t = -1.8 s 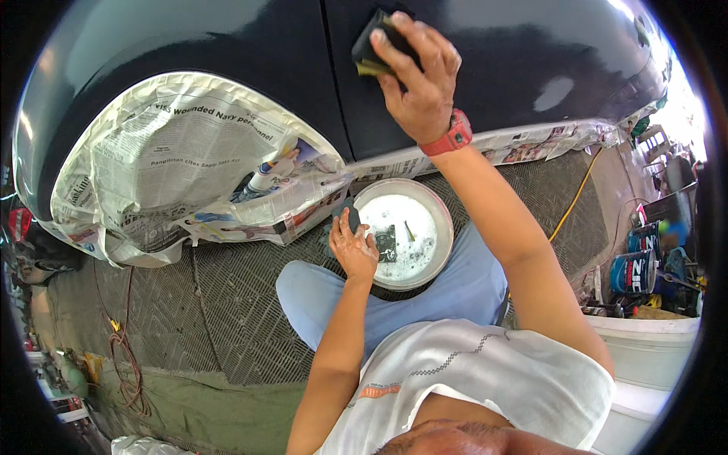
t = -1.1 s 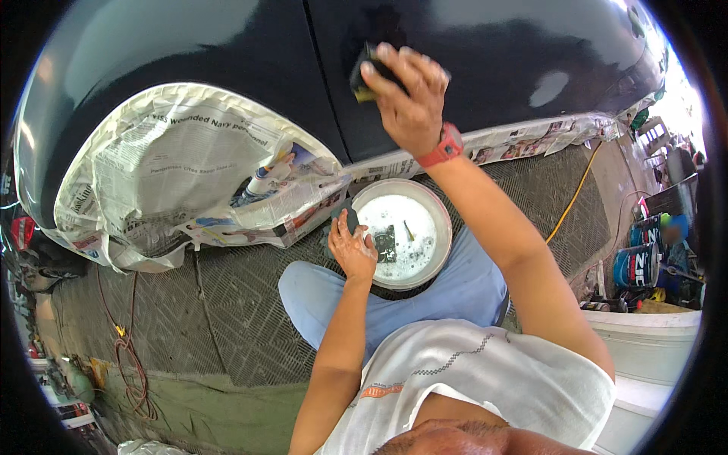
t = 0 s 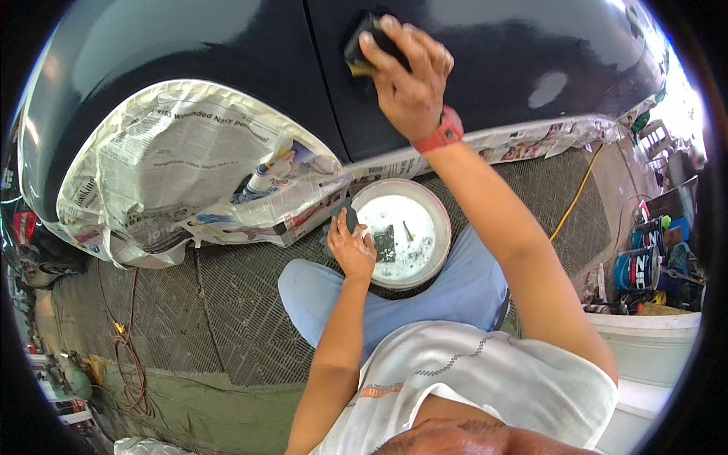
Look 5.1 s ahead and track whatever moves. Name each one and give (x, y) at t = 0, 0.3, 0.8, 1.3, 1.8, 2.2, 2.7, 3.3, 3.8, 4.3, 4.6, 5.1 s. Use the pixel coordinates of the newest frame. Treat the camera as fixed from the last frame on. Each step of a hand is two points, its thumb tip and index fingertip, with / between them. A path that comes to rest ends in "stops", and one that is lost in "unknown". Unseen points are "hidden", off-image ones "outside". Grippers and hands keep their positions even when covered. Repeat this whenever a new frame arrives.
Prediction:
black sanding block: (380, 44) (378, 40) (393, 84) (393, 82) (386, 56) (389, 73) (400, 90) (432, 126) (472, 229) (444, 225) (445, 217) (491, 193)
yellow-backed sandpaper piece: (362, 51) (359, 45) (373, 89) (373, 86) (365, 60) (372, 78) (381, 93) (425, 125) (474, 217) (444, 210) (446, 203) (492, 176)
dark gray sanding pad: (346, 214) (345, 214) (347, 215) (346, 214) (345, 215) (347, 215) (348, 217) (351, 215) (350, 221) (346, 225) (354, 230) (425, 220)
white plastic bucket of soapy water: (397, 233) (397, 233) (397, 233) (397, 233) (397, 233) (397, 233) (397, 233) (397, 233) (397, 233) (414, 232) (423, 230) (478, 212)
left hand: (367, 239)/(363, 233) (367, 236)/(364, 229) (368, 237)/(365, 230) (368, 236)/(365, 228) (367, 238)/(364, 231) (369, 235)/(366, 228) (370, 234)/(368, 228) (370, 226)/(362, 211) (362, 231)/(334, 213) (349, 231)/(325, 216) (354, 236)/(332, 220) (430, 232)/(394, 214)
right hand: (381, 67)/(361, 46) (378, 60)/(357, 39) (391, 100)/(369, 86) (394, 97)/(370, 82) (387, 84)/(366, 64) (387, 90)/(370, 73) (394, 102)/(373, 89) (427, 146)/(430, 115) (474, 204)/(466, 211) (447, 199)/(433, 212) (454, 190)/(440, 204) (497, 173)/(487, 181)

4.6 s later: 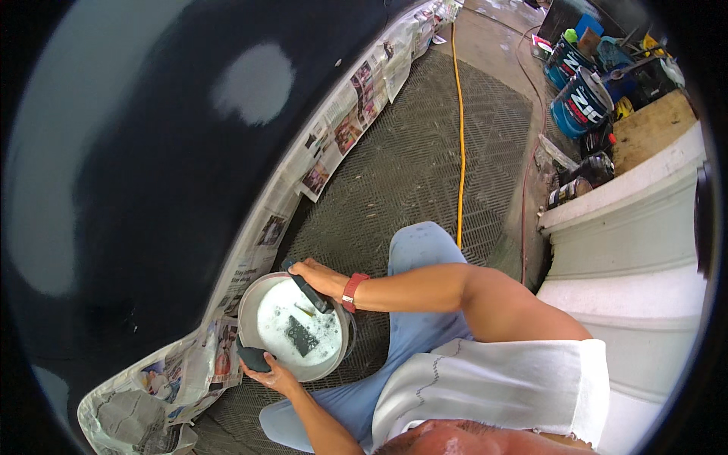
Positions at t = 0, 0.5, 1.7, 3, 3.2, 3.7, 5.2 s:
black sanding block: (309, 291) (339, 221) (388, 133) (132, 276) (296, 179) hidden (397, 104)
yellow-backed sandpaper piece: (299, 278) (326, 203) (385, 114) (120, 312) (285, 166) hidden (389, 84)
dark gray sanding pad: (254, 358) (291, 315) (321, 240) (336, 262) stops
white plastic bucket of soapy water: (295, 326) (330, 267) (368, 202) (354, 215) stops
left hand: (264, 355)/(239, 358) (311, 311)/(271, 320) (367, 248)/(311, 250) (356, 245)/(327, 231) (334, 230)/(307, 218) (323, 237)/(307, 226) (318, 243)/(308, 236)
right hand: (293, 262)/(297, 281) (326, 197)/(328, 209) (381, 119)/(377, 120) (143, 319)/(124, 317) (287, 201)/(285, 177) (358, 227)/(358, 223) (398, 84)/(388, 85)

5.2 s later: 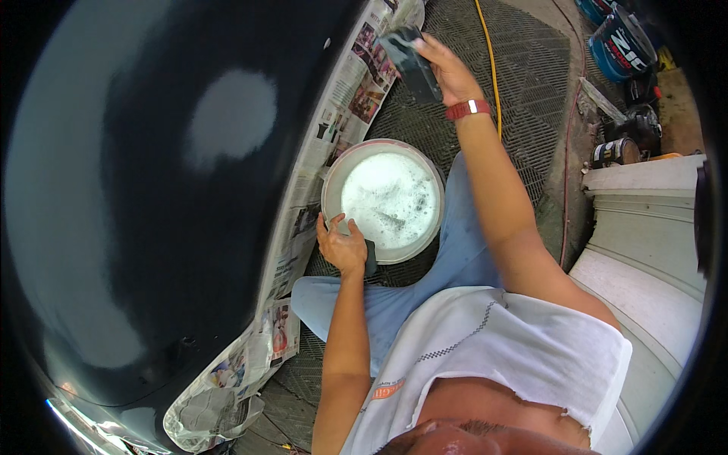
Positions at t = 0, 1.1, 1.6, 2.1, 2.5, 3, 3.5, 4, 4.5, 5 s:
black sanding block: (416, 71) (328, 72) (352, 43) (333, 70) (333, 68) (354, 118) (379, 173) (377, 171) (365, 147) (367, 171)
yellow-backed sandpaper piece: (403, 48) (323, 61) (353, 31) (332, 56) (328, 59) (345, 96) (356, 161) (354, 164) (332, 179) (345, 165)
left hand: (352, 224)/(342, 218) (353, 222)/(346, 217) (355, 220)/(348, 216) (354, 220)/(347, 216) (354, 222)/(346, 217) (351, 218)/(338, 212) (341, 183)/(344, 177) (333, 176)/(331, 189) (322, 177)/(311, 176) (343, 170)/(338, 159)
right hand: (412, 49)/(402, 47) (320, 62)/(339, 45) (342, 40)/(358, 31) (332, 55)/(349, 40) (326, 60)/(343, 45) (347, 98)/(341, 91) (372, 140)/(359, 144) (369, 133)/(356, 156) (360, 157)/(360, 132) (354, 162)/(348, 152)

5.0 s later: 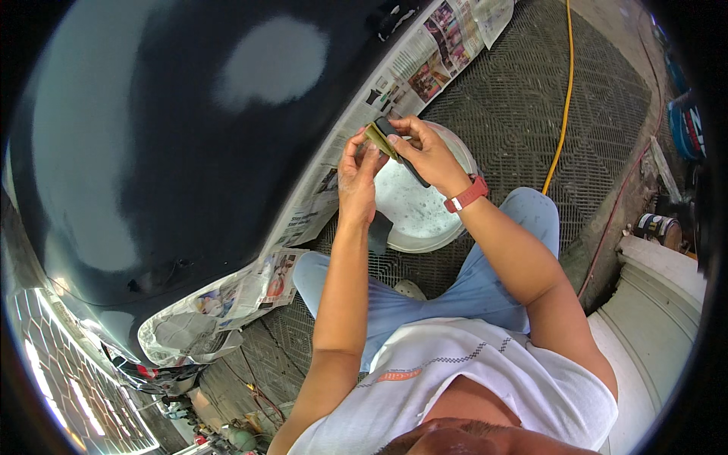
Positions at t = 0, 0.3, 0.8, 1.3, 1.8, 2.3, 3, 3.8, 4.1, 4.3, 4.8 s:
black sanding block: (402, 151) (405, 164) (429, 127) (415, 28) (402, 38) (409, 31) (408, 30) (394, 36) (394, 33) (424, 17) (393, 43)
yellow-backed sandpaper piece: (380, 140) (379, 135) (416, 101) (419, 7) (406, 20) (413, 12) (411, 13) (391, 21) (390, 18) (427, 0) (395, 26)
left hand: (375, 144)/(374, 131) (385, 136)/(358, 124) (377, 180)/(359, 150) (365, 175)/(356, 155) stops
right hand: (389, 139)/(388, 128) (396, 132)/(387, 137) (419, 102)/(420, 96) (410, 12)/(429, 7) (400, 24)/(416, 17) (405, 17)/(425, 14) (404, 20)/(419, 14) (389, 21)/(408, 16) (392, 17)/(411, 10) (416, 3)/(434, 2) (389, 29)/(407, 22)

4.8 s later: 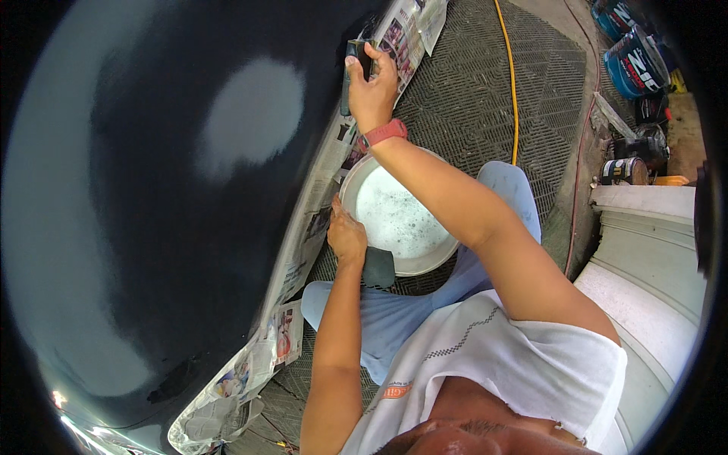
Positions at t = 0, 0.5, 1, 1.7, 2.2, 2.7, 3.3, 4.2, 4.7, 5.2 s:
black sanding block: (356, 71) (373, 47) (364, 52) (379, 37) (366, 55) (371, 109) (406, 193) (390, 155) (384, 167) (402, 176)
yellow-backed sandpaper piece: (356, 51) (376, 29) (359, 37) (377, 21) (361, 40) (354, 89) (384, 176) (352, 175) (364, 170) (376, 161)
left hand: (347, 212)/(333, 195) (348, 211)/(336, 193) (347, 212)/(335, 194) (348, 212)/(336, 194) (347, 213)/(335, 194) (347, 209)/(333, 192) (364, 193)/(373, 182) (347, 182)/(332, 181) (357, 178)/(348, 170) (353, 211)/(323, 195)
right hand: (350, 55)/(367, 45) (368, 36)/(383, 30) (357, 41)/(375, 30) (371, 28)/(388, 18) (355, 44)/(374, 34) (357, 90)/(361, 76) (401, 143)/(380, 169) (384, 175)/(387, 133) (377, 181)/(371, 150) (389, 150)/(377, 161)

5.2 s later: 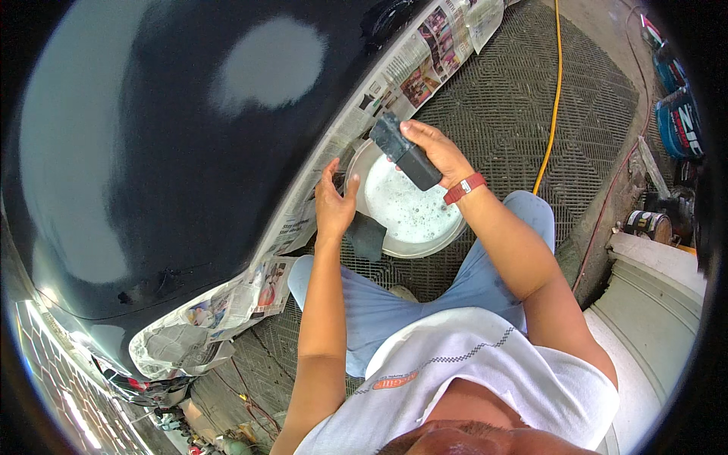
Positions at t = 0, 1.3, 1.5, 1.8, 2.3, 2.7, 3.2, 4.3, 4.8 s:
black sanding block: (409, 155) (386, 42) (419, 22) (416, 20) (389, 43) (404, 28) (386, 42) (421, 12) (392, 43)
yellow-backed sandpaper piece: (388, 134) (384, 28) (422, 6) (420, 4) (386, 28) (404, 12) (384, 27) outside (396, 22)
right hand: (402, 126)/(389, 136) (383, 30)/(402, 17) (410, 12)/(429, 5) (407, 8)/(429, 2) (381, 37)/(400, 22) (394, 22)/(411, 11) (384, 31)/(402, 16) (411, 2)/outside (387, 32)/(409, 18)

